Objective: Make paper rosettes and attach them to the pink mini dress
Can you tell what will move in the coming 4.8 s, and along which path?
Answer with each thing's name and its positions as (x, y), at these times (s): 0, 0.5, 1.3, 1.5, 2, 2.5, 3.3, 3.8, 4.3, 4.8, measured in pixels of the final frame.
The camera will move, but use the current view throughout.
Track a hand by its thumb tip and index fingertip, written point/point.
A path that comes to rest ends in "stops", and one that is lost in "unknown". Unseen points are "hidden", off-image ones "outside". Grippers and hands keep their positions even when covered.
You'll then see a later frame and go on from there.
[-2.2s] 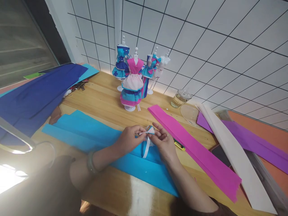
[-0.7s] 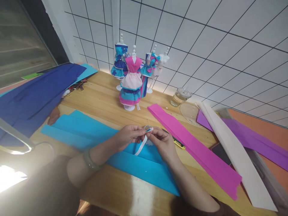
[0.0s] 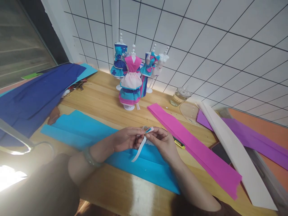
white and blue paper rosette: (149, 130) (150, 131) (151, 129) (151, 129) (148, 128) (146, 124) (144, 122) (148, 127) stops
left hand: (145, 131)/(144, 137) (147, 130)/(145, 139) (144, 133)/(149, 131) (143, 133)/(146, 134) (142, 132)/(142, 133) (142, 127)/(143, 129) (142, 125)/(142, 127) (145, 131)/(145, 133) stops
right hand: (148, 136)/(147, 131) (148, 135)/(146, 133) (148, 133)/(147, 132) (148, 134)/(147, 132) (148, 134)/(148, 125) (149, 132)/(152, 123) (146, 135)/(147, 135) (147, 134)/(146, 133) (148, 135)/(147, 135) (149, 139)/(144, 134)

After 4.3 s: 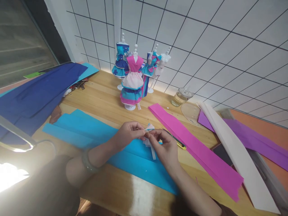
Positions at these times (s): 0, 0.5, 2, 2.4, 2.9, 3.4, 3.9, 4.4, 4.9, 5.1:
white and blue paper rosette: (149, 128) (149, 129) (149, 130) (151, 132) (154, 130) (153, 129) (150, 129) (146, 122) (142, 118) (143, 119)
yellow and black thread snips: (180, 143) (180, 143) (180, 143) (180, 143) (180, 143) (180, 143) (180, 143) (180, 143) (168, 135) (166, 133)
left hand: (146, 132)/(145, 134) (146, 132)/(145, 134) (148, 132)/(145, 140) (150, 136)/(146, 144) (150, 136)/(150, 139) (148, 137)/(150, 133) (144, 133)/(146, 133) (144, 126)/(142, 126) (141, 121)/(139, 121) (142, 121)/(139, 122)
right hand: (149, 135)/(148, 135) (150, 139)/(145, 134) (151, 133)/(147, 130) (151, 135)/(150, 139) (153, 131)/(152, 137) (153, 131)/(151, 133) (150, 133)/(150, 127) (154, 131)/(153, 123) (158, 130)/(157, 122) (168, 136)/(165, 134)

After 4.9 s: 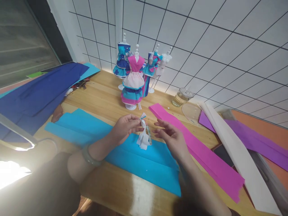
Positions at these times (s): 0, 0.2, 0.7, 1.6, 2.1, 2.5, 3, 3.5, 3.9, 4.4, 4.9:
white and blue paper rosette: (143, 118) (143, 118) (147, 122) (155, 139) (158, 144) (159, 144) (159, 143) (146, 120) (145, 117) (142, 114) (136, 110)
roll of white tape: (147, 135) (147, 135) (147, 135) (147, 135) (147, 135) (147, 135) (147, 135) (147, 135) (150, 138) (152, 137) (166, 123)
yellow and black thread snips: (169, 135) (166, 133) (169, 136) (162, 145) (164, 148) (163, 148) (162, 146) (161, 131) (157, 132) (160, 132) (171, 124)
left hand: (142, 120)/(139, 121) (143, 121)/(140, 121) (146, 125)/(143, 125) (152, 140)/(151, 139) (153, 144)/(155, 144) (154, 142)/(156, 143) (154, 141)/(155, 142) (144, 122)/(144, 122) (142, 120)/(143, 119) (140, 117)/(140, 116) (135, 114)/(135, 113)
right hand: (159, 129)/(158, 122) (168, 136)/(166, 134) (169, 133)/(166, 133) (169, 150)/(166, 157) (169, 151)/(166, 159) (168, 150)/(169, 160) (166, 149)/(164, 155) (166, 134)/(160, 135) (153, 134)/(153, 129) (160, 136)/(156, 132) (167, 128)/(165, 127)

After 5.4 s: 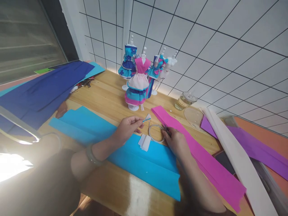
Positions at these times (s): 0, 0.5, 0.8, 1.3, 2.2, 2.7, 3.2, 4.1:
white and blue paper rosette: (147, 119) (154, 127) (157, 132) (154, 135) (155, 126) (156, 131) (158, 130) (151, 129)
left hand: (143, 121)/(144, 121) (150, 131)/(152, 130) (152, 135)/(154, 135) (151, 136)/(152, 140) (150, 133)/(157, 128) (153, 138)/(157, 133) (153, 138)/(152, 125) (151, 134)/(150, 127)
right hand: (164, 131)/(165, 130) (157, 135)/(159, 122) (156, 135)/(159, 121) (158, 141)/(158, 120) (158, 132)/(155, 132) (157, 133)/(155, 138) (159, 131)/(158, 137) (153, 136)/(151, 134)

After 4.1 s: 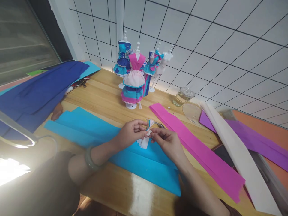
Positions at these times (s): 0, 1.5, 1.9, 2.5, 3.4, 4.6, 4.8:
white and blue paper rosette: (149, 127) (149, 131) (147, 131) (149, 131) (149, 133) stops
left hand: (149, 132)/(148, 125) (149, 136)/(150, 132) (149, 130)/(149, 132) (148, 129)/(150, 130) (149, 132)/(150, 132) (149, 138)/(151, 122) (148, 138)/(153, 123)
right hand: (151, 133)/(149, 132) (154, 134)/(153, 129) (152, 135)/(151, 131) (155, 131)/(154, 134) (154, 130)/(154, 129) (150, 133)/(151, 126) (150, 133)/(151, 126)

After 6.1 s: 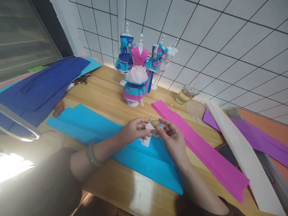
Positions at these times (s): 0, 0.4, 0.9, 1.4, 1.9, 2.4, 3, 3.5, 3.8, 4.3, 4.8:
yellow and black thread snips: (164, 124) (164, 124) (164, 124) (164, 124) (164, 124) (164, 124) (166, 126) (168, 128) (165, 125) (159, 130) (157, 131)
left hand: (153, 132)/(151, 124) (152, 135)/(151, 136) (149, 129)/(148, 132) (150, 130)/(148, 132) (150, 128)/(151, 127) (151, 128)/(151, 126) (149, 126)/(150, 125) (148, 125)/(149, 125) (149, 125)/(149, 125) (149, 125)/(150, 124) (150, 128)/(151, 126)
right hand: (158, 127)/(159, 120) (154, 130)/(152, 127) (157, 127)/(155, 129) (154, 129)/(154, 131) (155, 128)/(154, 130) (154, 128)/(152, 130) (166, 125)/(164, 124) (172, 132)/(168, 131) (168, 124)/(162, 125) (162, 127)/(158, 137) (159, 127)/(159, 140)

